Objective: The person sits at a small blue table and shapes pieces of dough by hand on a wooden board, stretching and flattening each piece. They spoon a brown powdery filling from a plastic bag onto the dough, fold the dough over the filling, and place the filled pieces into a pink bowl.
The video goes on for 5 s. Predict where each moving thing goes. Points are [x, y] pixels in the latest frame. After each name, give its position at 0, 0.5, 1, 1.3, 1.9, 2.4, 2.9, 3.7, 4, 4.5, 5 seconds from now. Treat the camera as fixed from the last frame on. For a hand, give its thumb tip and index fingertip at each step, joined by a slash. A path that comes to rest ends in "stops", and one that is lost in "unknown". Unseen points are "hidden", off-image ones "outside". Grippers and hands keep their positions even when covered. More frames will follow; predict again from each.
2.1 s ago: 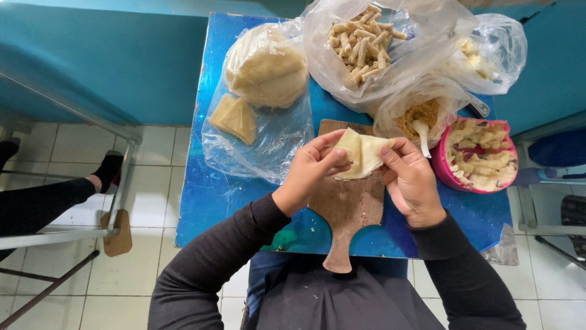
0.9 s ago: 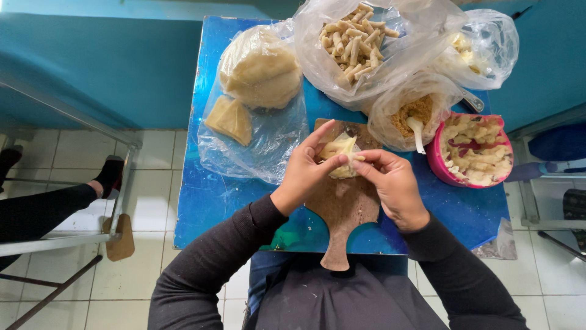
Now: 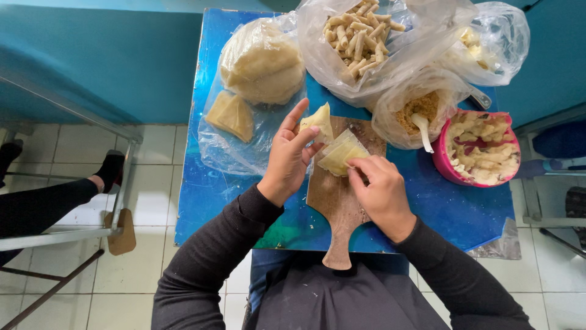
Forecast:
thin pale yellow dough wrapper: [318, 124] [329, 130] [351, 159] [346, 167] [347, 172] [353, 183] hidden hidden hidden hidden hidden
thin pale yellow dough wrapper: [317, 124] [327, 130] [339, 153] [328, 160] [318, 142] [351, 171] [347, 175] stops
left hand: [316, 130]/[308, 100] [327, 138]/[320, 102] [347, 161]/[354, 134] [335, 170]/[336, 149] [319, 150]/[322, 125] [347, 179]/[358, 129] [336, 181]/[334, 150] [332, 190]/[322, 159] [331, 193]/[320, 164] stops
right hand: [350, 172]/[349, 162] [335, 183]/[336, 169] [362, 165]/[365, 144] [354, 175]/[359, 151] [362, 175]/[366, 152] [363, 171]/[367, 153] [352, 172]/[356, 170] [441, 189]/[462, 163] [446, 194]/[458, 174] [459, 195]/[475, 180] [461, 195]/[476, 183]

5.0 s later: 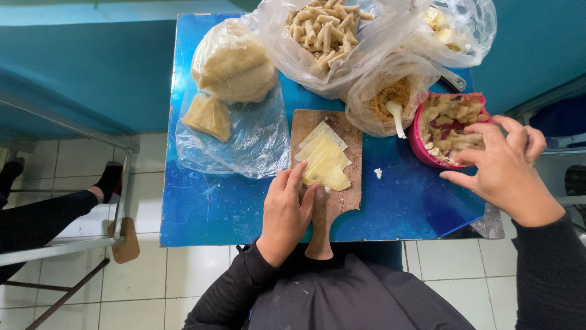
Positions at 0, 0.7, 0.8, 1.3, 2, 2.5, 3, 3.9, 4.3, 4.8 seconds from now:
left hand: [316, 187]/[303, 162] [316, 186]/[303, 162] [316, 187]/[303, 161] [316, 186]/[303, 163] [315, 186]/[302, 163] [316, 186]/[304, 162] [316, 186]/[303, 162] [316, 186]/[303, 162] [316, 186]/[303, 163] [323, 193]/[316, 169]
right hand: [450, 180]/[464, 166] [450, 186]/[457, 162] [454, 186]/[460, 165] [453, 186]/[464, 167] [464, 184]/[478, 165] [458, 183]/[474, 158] [458, 185]/[472, 164] [457, 187]/[470, 164] [458, 186]/[471, 165] [469, 184]/[458, 168]

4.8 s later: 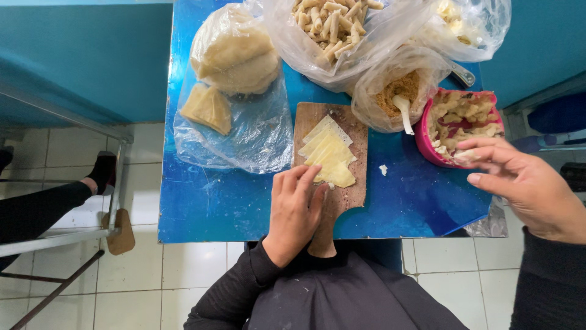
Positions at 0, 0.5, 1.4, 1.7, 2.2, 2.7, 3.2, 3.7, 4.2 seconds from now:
left hand: [324, 188]/[318, 164] [328, 188]/[316, 154] stops
right hand: [472, 181]/[461, 164] [367, 187]/[334, 173] [365, 162]/[330, 154] [361, 135]/[338, 117] [388, 181]/[344, 176] [361, 145]/[331, 133] [357, 153]/[326, 141] [355, 129]/[333, 116] [358, 133]/[339, 115]

